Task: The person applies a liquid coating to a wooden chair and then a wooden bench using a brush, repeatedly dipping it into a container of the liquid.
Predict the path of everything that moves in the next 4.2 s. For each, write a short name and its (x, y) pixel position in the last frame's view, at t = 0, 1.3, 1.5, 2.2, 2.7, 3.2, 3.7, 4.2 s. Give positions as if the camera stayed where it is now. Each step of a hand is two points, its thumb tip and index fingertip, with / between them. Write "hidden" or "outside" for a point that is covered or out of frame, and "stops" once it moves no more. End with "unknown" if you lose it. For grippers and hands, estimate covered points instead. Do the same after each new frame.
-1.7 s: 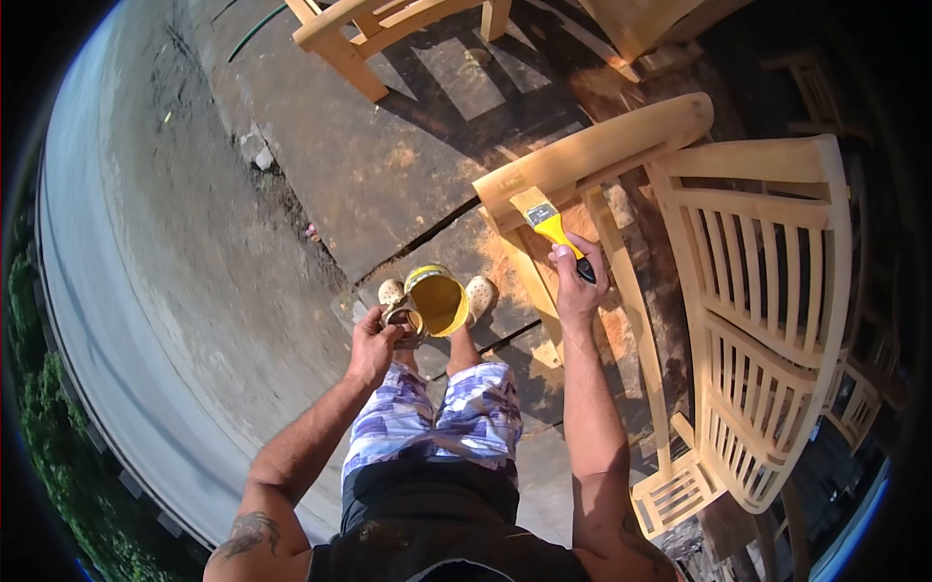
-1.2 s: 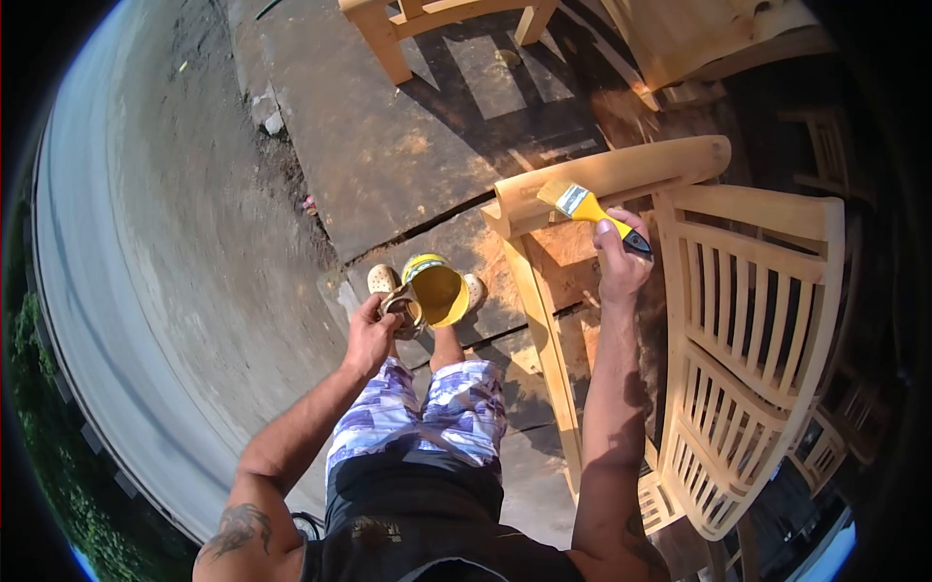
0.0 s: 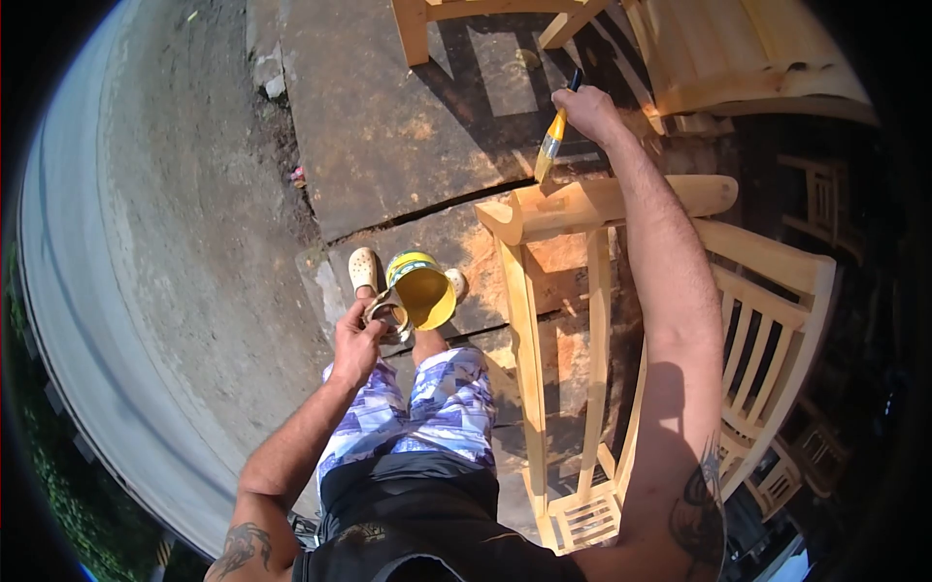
yellow paintbrush with black handle tip: (555, 134) (550, 179) (571, 207) (582, 234) (568, 252) (517, 332) (529, 338) (546, 360)
yellow varnish can with handle: (419, 292) (424, 288) (426, 288) (430, 291) (441, 294) (461, 286) (479, 295) (497, 299)
left hand: (385, 320)/(386, 307) (388, 315)/(390, 302) (388, 314)/(390, 302) (392, 318)/(395, 302) (399, 313)/(406, 298) (419, 304)/(428, 289) (431, 312)/(443, 296) (450, 309)/(462, 294)
right hand: (554, 93)/(568, 108) (548, 175)/(562, 173) (582, 198)/(586, 200) (598, 245)/(602, 238) (580, 260)/(582, 259) (518, 342)/(533, 334) (536, 350)/(546, 343) (561, 380)/(562, 370)

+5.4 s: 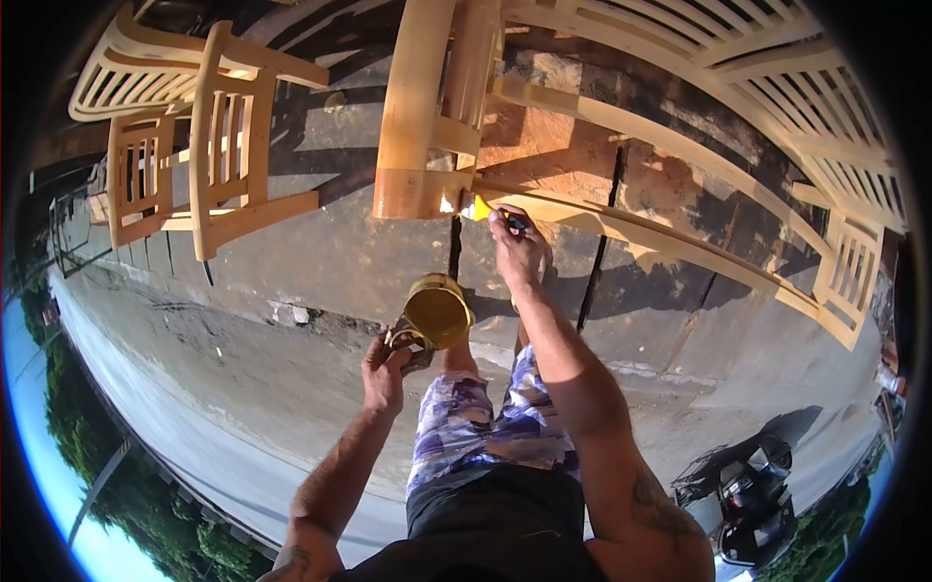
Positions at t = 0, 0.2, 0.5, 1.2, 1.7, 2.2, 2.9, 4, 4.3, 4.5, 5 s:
yellow paintbrush with black handle tip: (482, 210) (478, 228) (497, 211) (501, 213) (493, 210) (490, 215) (516, 184) (500, 192) (479, 199) (510, 195) (473, 186)
yellow varnish can with handle: (435, 313) (435, 313) (446, 309) (462, 307) (460, 308) (461, 308) (461, 305) (463, 301) (467, 301) (464, 300) (460, 302)
left hand: (405, 353)/(405, 333) (403, 354)/(404, 330) (413, 348)/(414, 327) (428, 346)/(428, 323) (427, 347)/(428, 323) (430, 347)/(429, 324) (431, 345)/(429, 323) (431, 342)/(430, 321) (435, 339)/(434, 318) (432, 339)/(433, 317) (426, 342)/(428, 322)
right hand: (493, 216)/(495, 211) (496, 238)/(500, 229) (502, 211)/(505, 207) (510, 216)/(511, 214) (500, 209)/(502, 208) (503, 218)/(502, 217) (523, 181)/(520, 186) (498, 193)/(501, 193) (510, 199)/(502, 193) (526, 193)/(522, 193) (489, 190)/(492, 184)

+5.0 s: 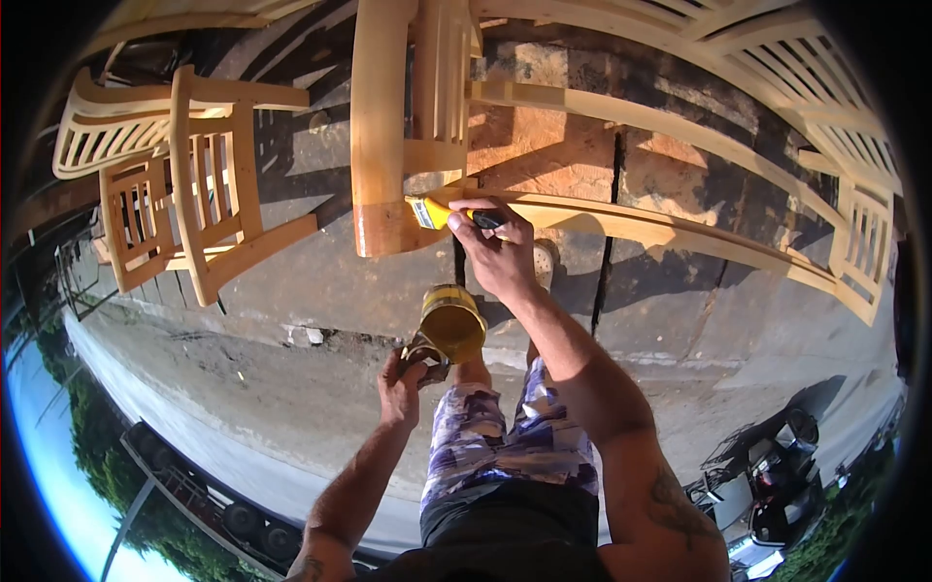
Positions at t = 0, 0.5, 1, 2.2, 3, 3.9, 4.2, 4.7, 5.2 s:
yellow paintbrush with black handle tip: (441, 214) (499, 198) (414, 226) (430, 248) (391, 257) (337, 268) (461, 204) (418, 193) (331, 401)
yellow varnish can with handle: (451, 324) (448, 324) (446, 324) (426, 337) (418, 341) (411, 341) (393, 344) (376, 344) (361, 354)
left hand: (421, 368)/(422, 348) (419, 367)/(418, 347) (416, 370)/(417, 349) (404, 380)/(403, 359) (396, 382)/(394, 362) (393, 380)/(391, 362) (377, 382)/(373, 365) (360, 383)/(359, 365) (353, 389)/(353, 374)
right hand: (457, 217)/(461, 208) (507, 197)/(509, 196) (436, 228)/(439, 223) (440, 253)/(441, 248) (412, 261)/(413, 251) (353, 275)/(351, 264) (470, 201)/(468, 197) (439, 184)/(441, 178) (341, 406)/(337, 395)

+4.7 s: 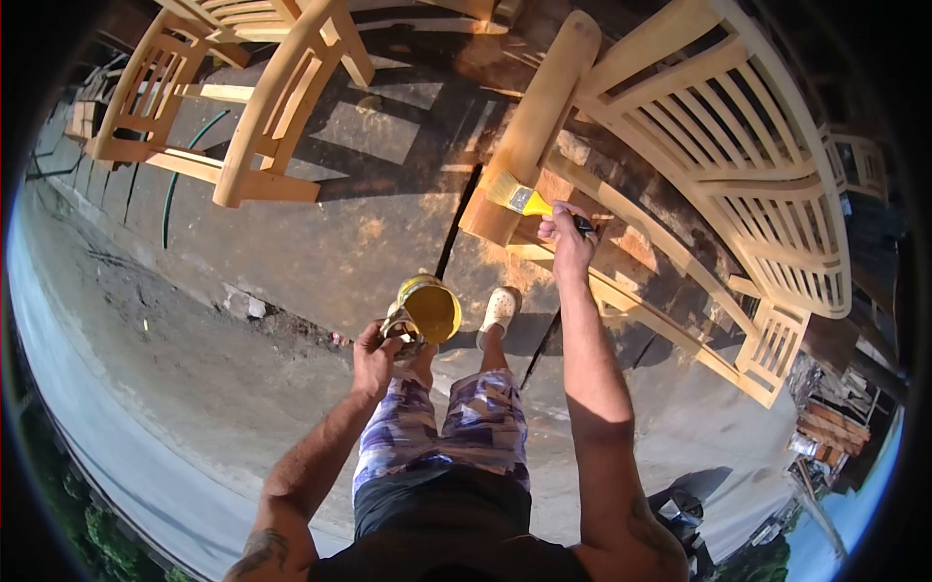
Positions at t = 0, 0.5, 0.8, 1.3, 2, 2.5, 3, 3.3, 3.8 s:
yellow paintbrush with black handle tip: (536, 205) (451, 327) (416, 347) (424, 336) (496, 337) (639, 183) (636, 50) (604, 43) (602, 38)
yellow varnish can with handle: (428, 308) (417, 312) (405, 317) (391, 316) (389, 320) (464, 302) (535, 288) (538, 286) (535, 278)
left hand: (397, 341)/(400, 325) (390, 345)/(394, 330) (386, 355)/(390, 339) (367, 352)/(369, 336) (356, 356)/(358, 338) (431, 347)/(430, 329) (512, 330)/(506, 317) (517, 330)/(512, 317) (516, 323)/(510, 308)
right hand: (559, 207)/(556, 203) (470, 331)/(474, 320) (416, 349)/(409, 334) (446, 340)/(447, 328) (533, 351)/(537, 335) (685, 204)/(668, 190) (650, 60)/(647, 57) (607, 49)/(610, 46) (608, 46)/(610, 45)

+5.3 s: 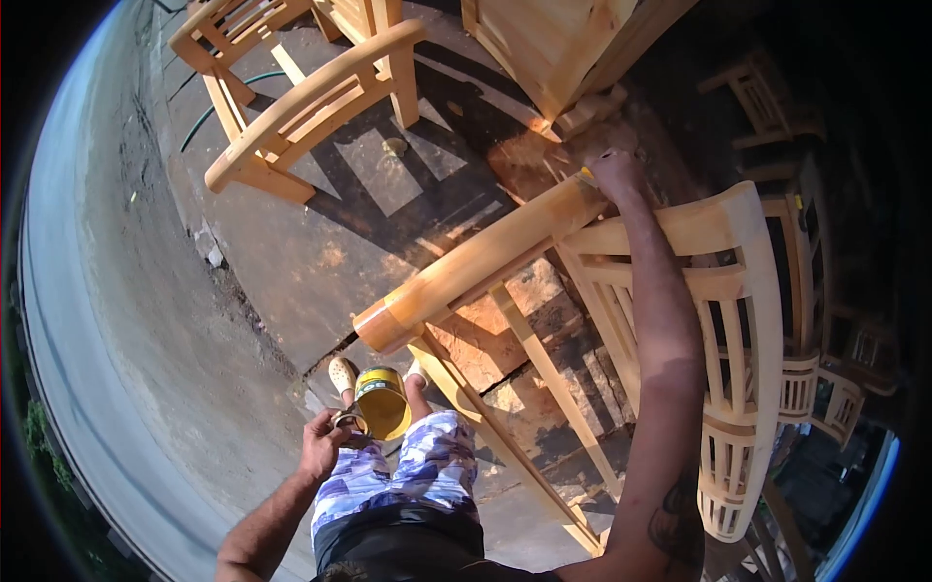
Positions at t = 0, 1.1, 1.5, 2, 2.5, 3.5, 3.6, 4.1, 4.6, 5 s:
yellow paintbrush with black handle tip: (587, 173) (527, 164) (595, 151) (573, 161) (577, 158) (564, 185) (583, 167) (463, 206) (418, 212) (540, 172)
yellow varnish can with handle: (382, 404) (362, 398) (358, 396) (360, 396) (359, 394) (353, 394) (352, 394) (356, 397) (357, 398) (350, 395)
left hand: (345, 430)/(349, 418) (333, 431)/(336, 416) (330, 430)/(332, 417) (331, 427)/(333, 415) (329, 425)/(332, 412) stops
right hand: (593, 158)/(606, 158) (525, 170)/(539, 164) (584, 131)/(598, 129) (566, 137)/(582, 143) (575, 144)/(590, 147) (567, 166)/(580, 178) (575, 150)/(592, 151) (450, 181)/(472, 185) (422, 218)/(433, 207) (526, 143)/(552, 143)

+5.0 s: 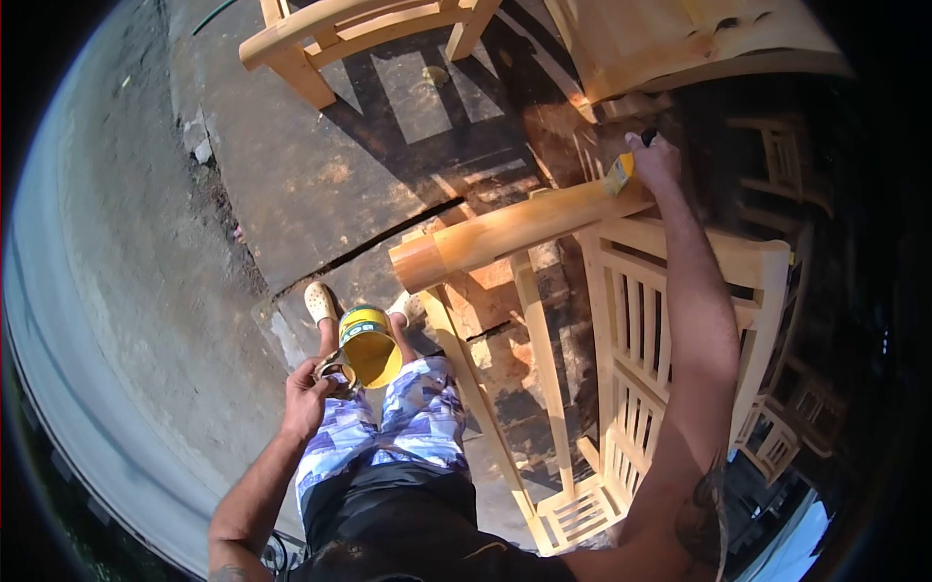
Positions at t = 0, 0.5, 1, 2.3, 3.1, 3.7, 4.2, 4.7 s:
yellow paintbrush with black handle tip: (626, 164) (391, 366) (426, 382) (469, 290) (457, 287) (521, 169) (525, 155) (526, 150)
yellow varnish can with handle: (368, 348) (382, 334) (384, 334) (383, 347) (385, 347) (385, 349) (376, 346) (377, 345)
right hand: (627, 134)/(644, 142) (396, 382)/(402, 367) (451, 409)/(438, 397) (468, 315)/(470, 302) (455, 307)/(455, 296) (514, 175)/(523, 166) (520, 135)/(529, 129) (508, 145)/(525, 143)

